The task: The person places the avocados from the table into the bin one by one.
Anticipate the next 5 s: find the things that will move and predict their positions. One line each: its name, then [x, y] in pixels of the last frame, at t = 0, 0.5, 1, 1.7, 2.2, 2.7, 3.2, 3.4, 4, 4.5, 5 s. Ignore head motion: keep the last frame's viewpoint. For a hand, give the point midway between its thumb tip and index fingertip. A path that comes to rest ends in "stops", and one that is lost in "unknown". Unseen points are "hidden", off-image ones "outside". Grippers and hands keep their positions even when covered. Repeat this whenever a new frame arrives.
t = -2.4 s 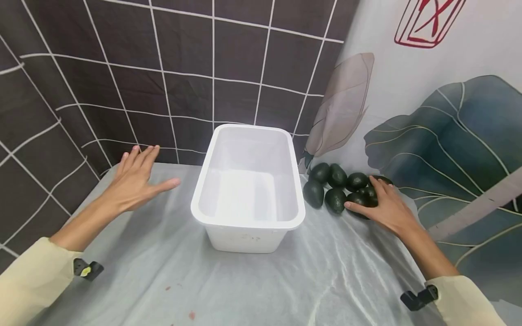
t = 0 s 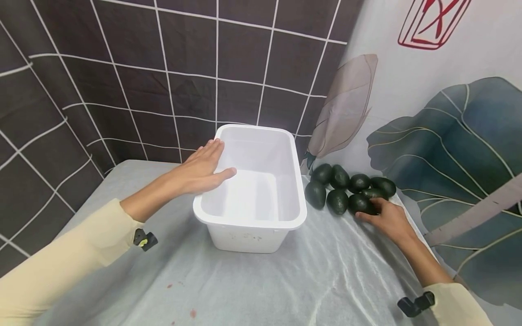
white plastic bin: [250, 187] [250, 187] [250, 187] [250, 187] [236, 185] [232, 186] stops
dark green avocado: [361, 205] [361, 205] [361, 205] [361, 205] [361, 205] [361, 203] [366, 197] [366, 195] [370, 189] [364, 180] [357, 173]
left hand: [230, 155] [228, 155] [227, 156] [219, 155] [207, 153] [204, 153] [212, 148] stops
right hand: [369, 208] [370, 209] [371, 209] [371, 208] [370, 208] [370, 207] [374, 200] [375, 197] [378, 192] [371, 181] [362, 176]

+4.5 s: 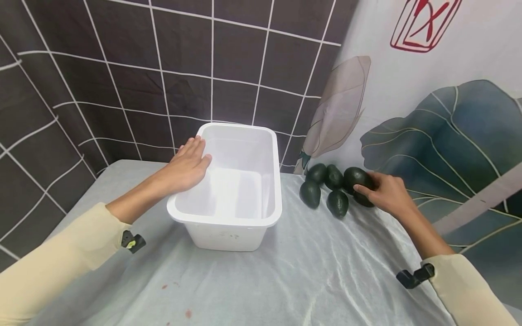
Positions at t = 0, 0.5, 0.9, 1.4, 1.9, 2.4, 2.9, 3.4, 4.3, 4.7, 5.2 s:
dark green avocado: [357, 179] [351, 173] [346, 169] [340, 164] [337, 158] [332, 154] [326, 150] [320, 147] [304, 139] [299, 137] [294, 133]
right hand: [365, 181] [356, 176] [352, 171] [346, 164] [342, 159] [336, 155] [330, 151] [323, 149] [307, 140] [303, 135] [296, 133]

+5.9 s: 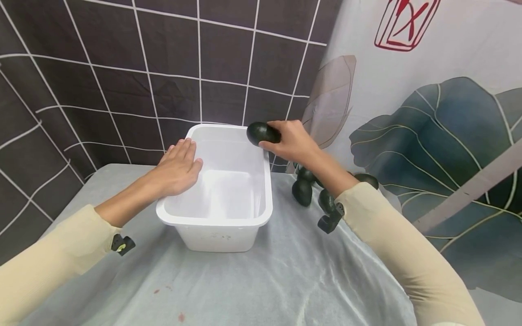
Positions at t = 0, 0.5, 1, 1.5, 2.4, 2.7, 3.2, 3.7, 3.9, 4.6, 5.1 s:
dark green avocado: [263, 134] [252, 137] [230, 173] stops
right hand: [266, 134] [256, 137] [262, 137] [278, 136] [290, 147] [293, 150] [297, 155] [301, 161] [303, 162] [309, 172] [313, 177]

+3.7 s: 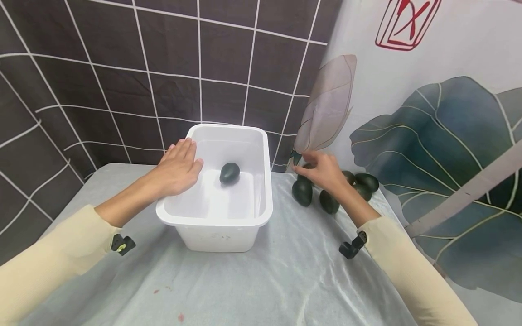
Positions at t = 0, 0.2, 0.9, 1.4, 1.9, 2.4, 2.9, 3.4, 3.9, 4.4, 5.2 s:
right hand: [302, 161] [303, 162] [309, 172] [314, 177] [318, 180] [326, 183] [330, 184] [335, 189] [334, 195] [332, 200] [334, 199]

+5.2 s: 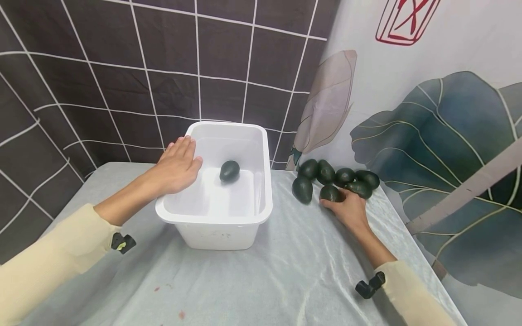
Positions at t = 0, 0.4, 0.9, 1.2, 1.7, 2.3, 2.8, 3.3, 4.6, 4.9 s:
dark green avocado: [330, 196] [332, 193] [332, 188] [332, 185] [330, 177] [328, 168] [326, 164] [323, 158] [315, 149] [314, 147]
right hand: [334, 197] [337, 193] [337, 187] [337, 184] [334, 175] [332, 166] [330, 162] [328, 157] [316, 149] [316, 147]

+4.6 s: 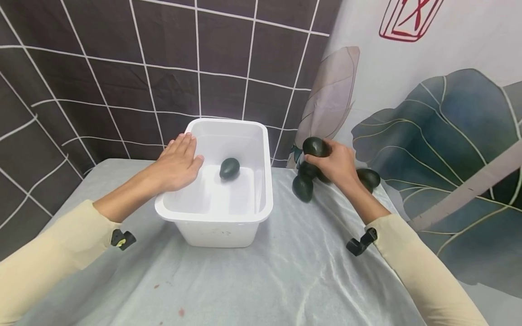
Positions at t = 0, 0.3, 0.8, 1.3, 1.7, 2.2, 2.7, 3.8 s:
dark green avocado: [316, 148] [315, 146] [309, 141] [305, 137] [299, 131] [290, 128] [279, 126] [263, 129]
right hand: [317, 147] [317, 145] [312, 141] [305, 136] [299, 131] [292, 127] [281, 126] [265, 128]

